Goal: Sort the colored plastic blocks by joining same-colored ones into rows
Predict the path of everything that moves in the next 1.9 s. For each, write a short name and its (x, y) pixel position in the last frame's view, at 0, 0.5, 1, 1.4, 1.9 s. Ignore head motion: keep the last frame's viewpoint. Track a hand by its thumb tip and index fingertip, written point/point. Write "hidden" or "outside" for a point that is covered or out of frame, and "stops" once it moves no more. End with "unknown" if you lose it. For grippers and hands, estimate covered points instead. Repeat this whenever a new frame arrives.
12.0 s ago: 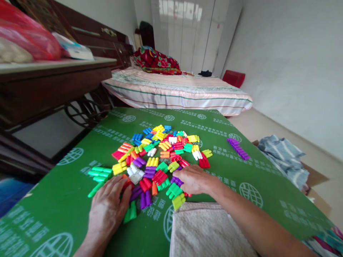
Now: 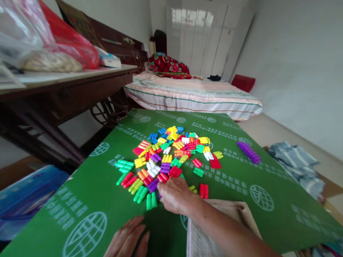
purple plastic block: hidden (166, 206) (169, 207) (170, 212) (192, 186)
right hand: (162, 199)/(162, 195) (166, 214)/(167, 204) (169, 221)/(170, 207) (171, 226)/(172, 214) (190, 196)/(187, 192)

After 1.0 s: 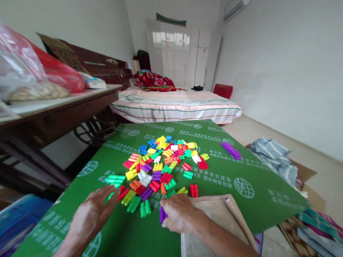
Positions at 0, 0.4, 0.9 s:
purple plastic block: (162, 214) (164, 219) (183, 190)
left hand: (118, 195)/(115, 191) (114, 176)/(111, 174) (116, 165)/(109, 164)
right hand: (163, 228)/(164, 214) (166, 232)/(166, 221) (182, 200)/(179, 196)

